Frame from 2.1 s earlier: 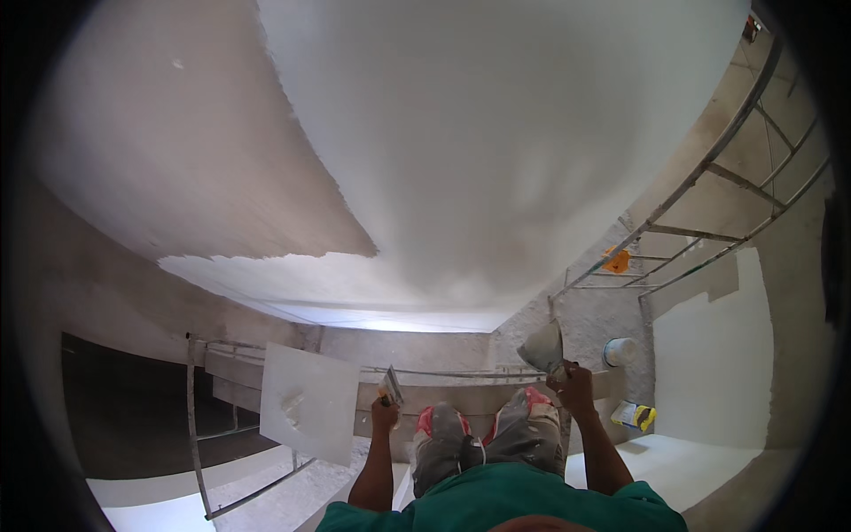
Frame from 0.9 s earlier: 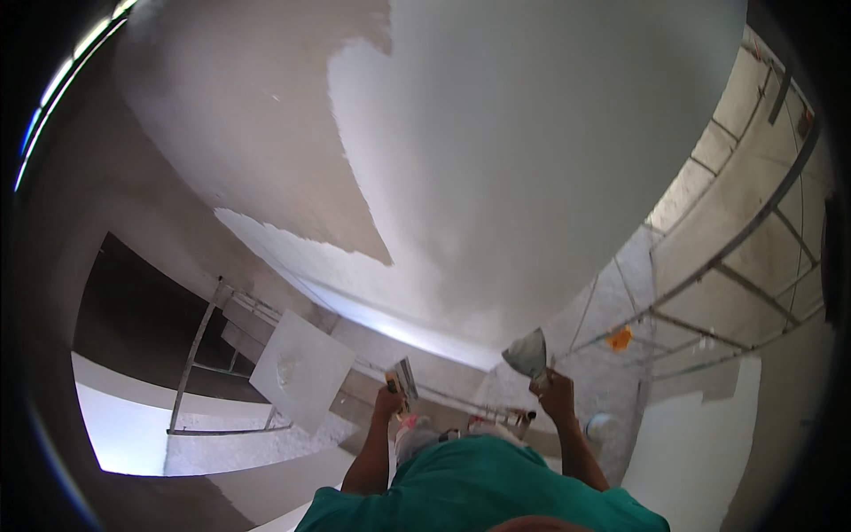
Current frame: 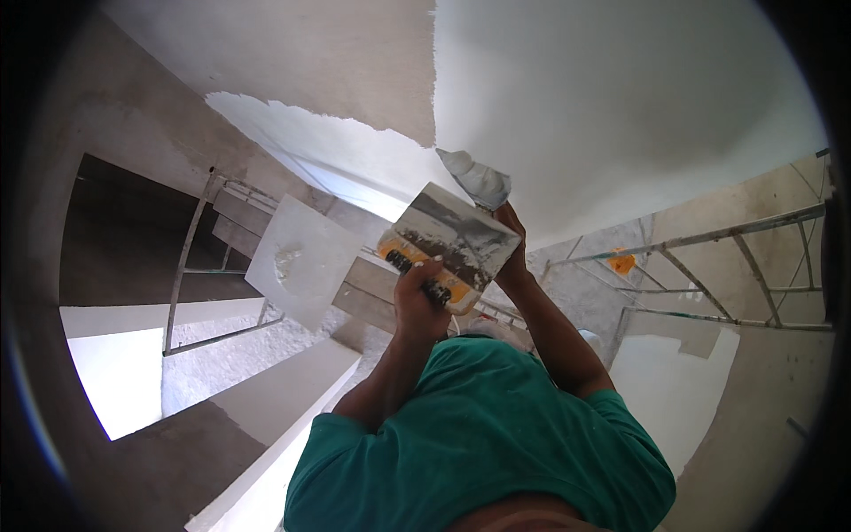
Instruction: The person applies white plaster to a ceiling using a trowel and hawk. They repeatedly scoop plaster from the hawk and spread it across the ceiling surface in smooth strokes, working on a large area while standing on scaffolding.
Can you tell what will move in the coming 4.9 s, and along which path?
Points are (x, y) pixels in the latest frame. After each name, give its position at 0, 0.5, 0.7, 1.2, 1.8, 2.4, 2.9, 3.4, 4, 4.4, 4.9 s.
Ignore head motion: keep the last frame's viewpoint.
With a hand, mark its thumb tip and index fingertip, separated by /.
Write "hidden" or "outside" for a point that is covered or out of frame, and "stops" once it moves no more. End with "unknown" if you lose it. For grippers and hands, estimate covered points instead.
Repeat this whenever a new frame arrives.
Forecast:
steel trowel with orange and black handle: (448, 249) (436, 193) outside hidden hidden outside outside outside hidden hidden outside
wide putty knife: (480, 182) (516, 215) (525, 250) (558, 299) (551, 303) (563, 317) stops
left hand: (430, 265)/(440, 241) (416, 231)/(416, 189) outside unknown
right hand: (468, 229)/(477, 198) (525, 246)/(520, 222) (526, 278)/(538, 254) (545, 329)/(565, 314) (534, 330)/(556, 318) (550, 338)/(562, 331) (540, 336)/(546, 339) stops

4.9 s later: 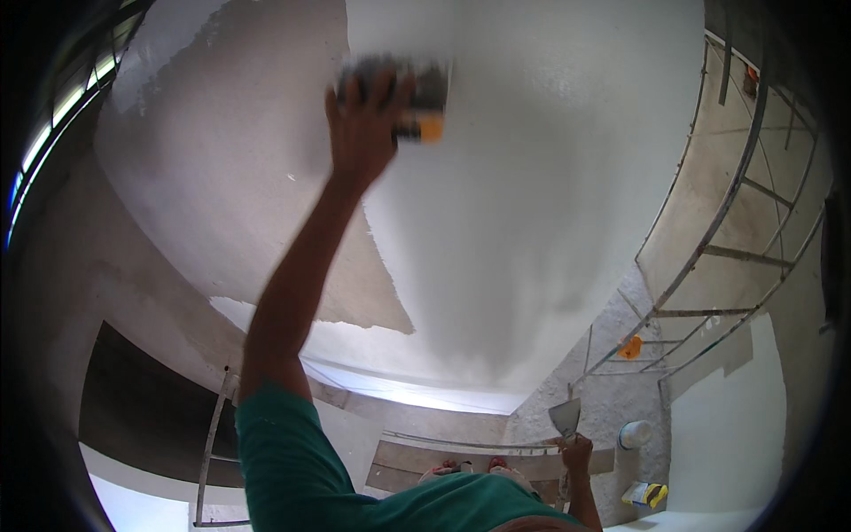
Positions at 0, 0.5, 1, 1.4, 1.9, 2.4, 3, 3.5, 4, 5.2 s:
steel trowel with orange and black handle: (399, 98) outside (444, 32) (396, 224) (400, 182) (405, 135) (401, 344) (448, 379) (420, 170) (428, 233)
wide putty knife: (566, 419) (559, 416) (566, 424) (567, 423) (560, 427) (566, 419) (507, 373) (490, 361) (520, 385) (573, 414)
left hand: (387, 118)/(411, 79) outside (393, 29)/outside (382, 241)/(404, 214) outside (385, 153)/(416, 112) (407, 374)/(390, 345) (444, 396)/(453, 366) (393, 200)/(426, 153) (414, 240)/(436, 215)
right hand: (559, 443)/(566, 442) (555, 441)/(560, 441) (562, 447)/(567, 447) (561, 448)/(567, 445) (554, 452)/(561, 450) (560, 446)/(567, 443) (511, 402)/(519, 392) (501, 391)/(505, 375) (521, 413)/(531, 410) (572, 441)/(577, 436)

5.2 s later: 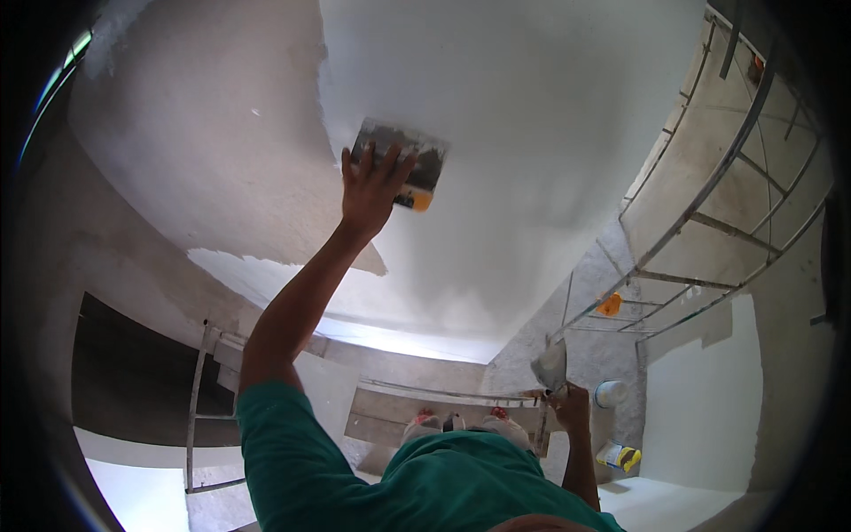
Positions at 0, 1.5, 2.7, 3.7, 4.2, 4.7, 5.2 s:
steel trowel with orange and black handle: (403, 164) (424, 289) hidden (416, 181) (424, 175) (430, 170) (393, 467)
wide putty knife: (552, 368) (545, 377) (534, 376) (547, 377) (542, 373) (548, 376) (537, 370)
left hand: (388, 171)/(412, 144) (413, 308)/(422, 286) outside (401, 189)/(428, 160) (380, 0)/outside (418, 186)/(440, 159) (404, 477)/(397, 470)

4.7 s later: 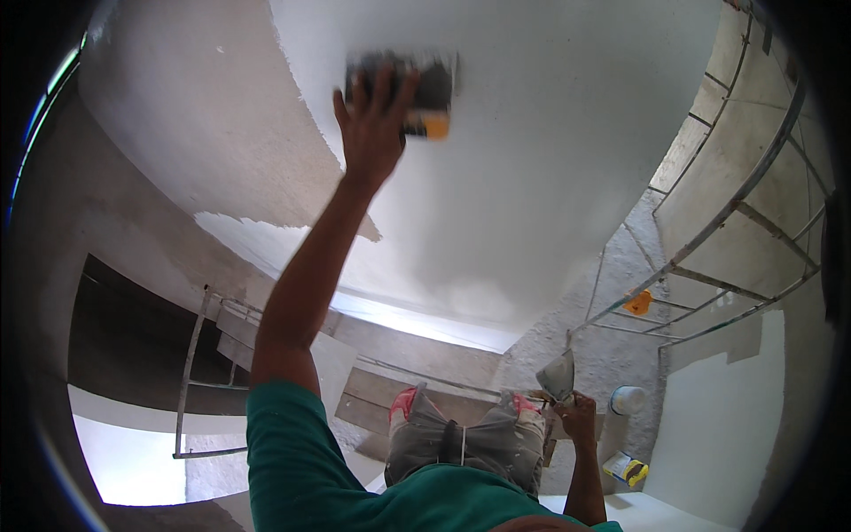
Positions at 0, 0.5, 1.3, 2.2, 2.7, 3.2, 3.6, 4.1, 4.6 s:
steel trowel with orange and black handle: (404, 93) (371, 462) (306, 425) (358, 421) (358, 435) (292, 392) (289, 405) (293, 396) (292, 390)
wide putty knife: (558, 379) (545, 372) (390, 336) (466, 377) (451, 380) (411, 368) (371, 330) (387, 330) (387, 328)
left hand: (391, 115)/(413, 76) (381, 475)/(375, 466) (309, 438)/(309, 439) (360, 429)/(360, 428) (355, 444)/(359, 441) (296, 403)/(298, 403) (294, 415)/(289, 409) (296, 405)/(296, 403) (294, 397)/(293, 392)
right hand: (558, 407)/(560, 399) (549, 401)/(555, 390) (399, 366)/(411, 351) (477, 400)/(481, 390) (453, 400)/(463, 389) (410, 387)/(417, 377) (376, 343)/(376, 338) (392, 340)/(391, 334) (393, 343)/(392, 336)

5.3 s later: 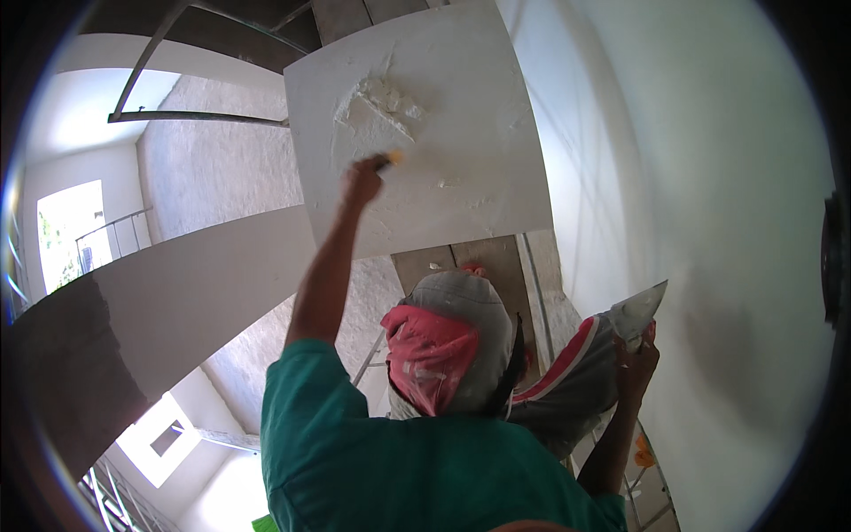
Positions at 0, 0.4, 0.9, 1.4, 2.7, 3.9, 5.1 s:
steel trowel with orange and black handle: (386, 158) (359, 124) (395, 101) (412, 164) (407, 161) (380, 134) (381, 140)
left hand: (373, 168)/(385, 149) (356, 142)/(372, 127) (386, 119)/(396, 106) (406, 173)/(418, 152) (385, 173)/(396, 151) (380, 165)/(388, 148) (383, 164)/(387, 149)

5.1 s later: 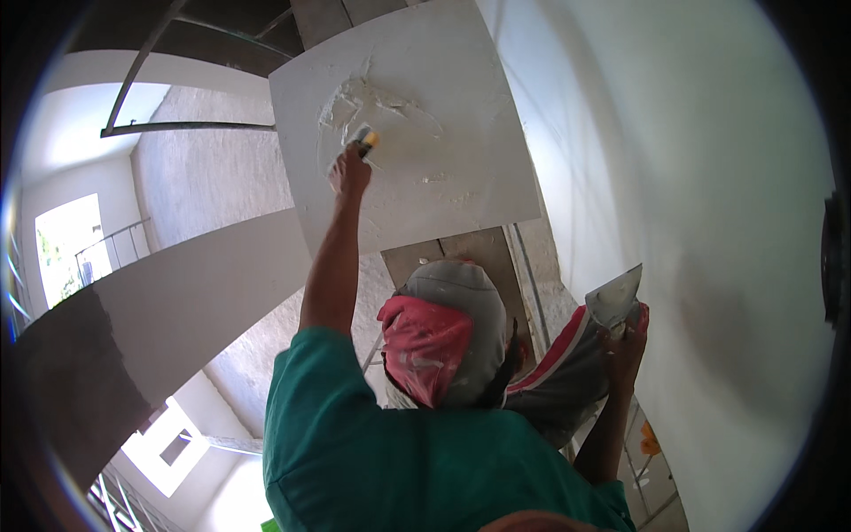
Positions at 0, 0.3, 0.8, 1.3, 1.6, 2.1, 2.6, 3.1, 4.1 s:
steel trowel with orange and black handle: (364, 141) (378, 161) (380, 127) (383, 160) (357, 120) (385, 123) (355, 152) (401, 139) (471, 188)
wide putty knife: (613, 299) (611, 302) (616, 306) (611, 302) (613, 307) (615, 312) (611, 305) (609, 304) (526, 160)
left hand: (367, 164)/(370, 149) (375, 173)/(380, 157) (380, 153)/(386, 131) (388, 183)/(392, 165) (360, 144)/(360, 130) (380, 151)/(384, 130) (364, 177)/(364, 161) (391, 157)/(395, 142) (459, 200)/(472, 158)
right hand: (605, 331)/(617, 315) (598, 335)/(611, 318) (606, 338)/(617, 325) (600, 337)/(612, 320) (599, 341)/(612, 324) (604, 339)/(618, 327) (596, 339)/(610, 327) (599, 335)/(608, 326) (541, 207)/(551, 178)

